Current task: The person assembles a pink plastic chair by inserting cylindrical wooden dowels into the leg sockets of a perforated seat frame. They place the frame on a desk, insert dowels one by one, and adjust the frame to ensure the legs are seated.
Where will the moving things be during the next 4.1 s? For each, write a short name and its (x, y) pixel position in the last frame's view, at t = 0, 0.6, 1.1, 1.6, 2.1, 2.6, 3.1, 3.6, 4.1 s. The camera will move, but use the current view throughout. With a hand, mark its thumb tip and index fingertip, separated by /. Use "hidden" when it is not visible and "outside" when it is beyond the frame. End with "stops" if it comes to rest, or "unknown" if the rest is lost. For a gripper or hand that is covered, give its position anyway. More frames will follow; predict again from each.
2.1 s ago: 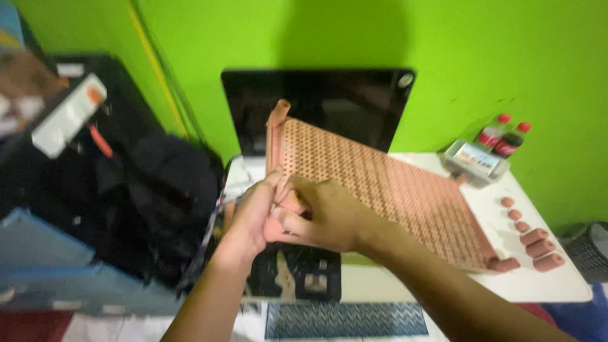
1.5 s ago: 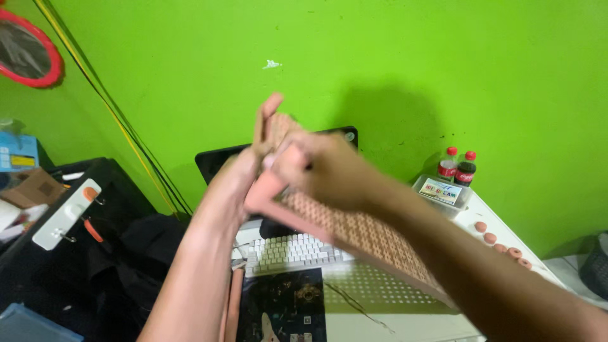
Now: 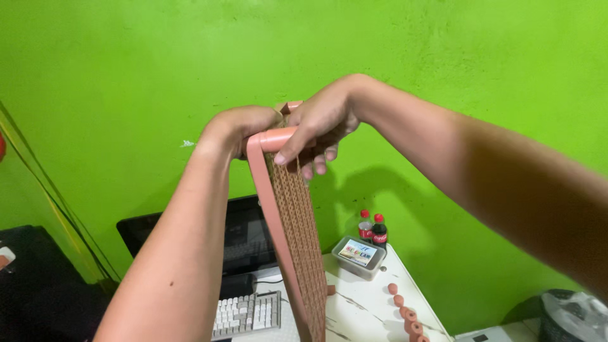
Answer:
short pink cylindrical leg: (283, 139) (301, 134) (299, 135) (289, 137) (292, 138) (309, 127) (318, 131) (303, 127) (295, 131)
left hand: (288, 124)/(300, 114) (299, 121)/(312, 104) (300, 123)/(317, 108) (293, 126)/(307, 112) (290, 124)/(303, 113) (293, 125)/(309, 117) (289, 122)/(300, 114) (297, 126)/(312, 121) (290, 113)/(299, 108)
right hand: (280, 164)/(300, 170) (307, 159)/(316, 149) (307, 157)/(307, 145) (285, 176)/(302, 161) (294, 159)/(299, 147) (315, 172)/(318, 134) (353, 288)/(373, 251) (346, 281)/(377, 242) (290, 168)/(301, 160)

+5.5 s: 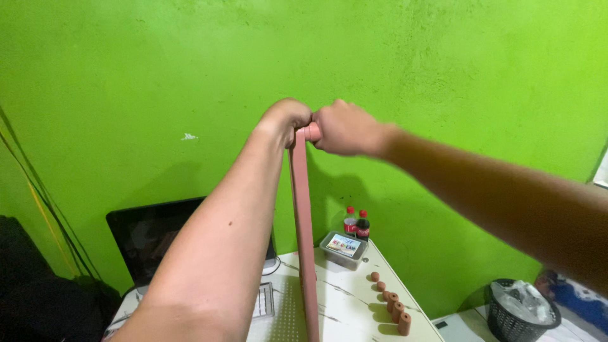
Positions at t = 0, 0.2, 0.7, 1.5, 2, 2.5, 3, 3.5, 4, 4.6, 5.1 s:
short pink cylindrical leg: (317, 132) (316, 129) (306, 129) (306, 133) (309, 134) (306, 132) stops
left hand: (308, 121)/(315, 118) (306, 120)/(312, 117) (297, 119)/(302, 106) (296, 120)/(299, 108) (298, 123)/(302, 115) (292, 121)/(296, 106) (292, 117)/(296, 113) stops
right hand: (314, 138)/(322, 136) (315, 158)/(326, 151) (311, 156)/(324, 141) (301, 139)/(313, 140) (312, 163)/(322, 152) (313, 154)/(323, 144) (296, 133)/(307, 132) (306, 158)/(315, 151) (305, 157)/(319, 148) (304, 153)/(308, 141) (309, 158)/(322, 148)

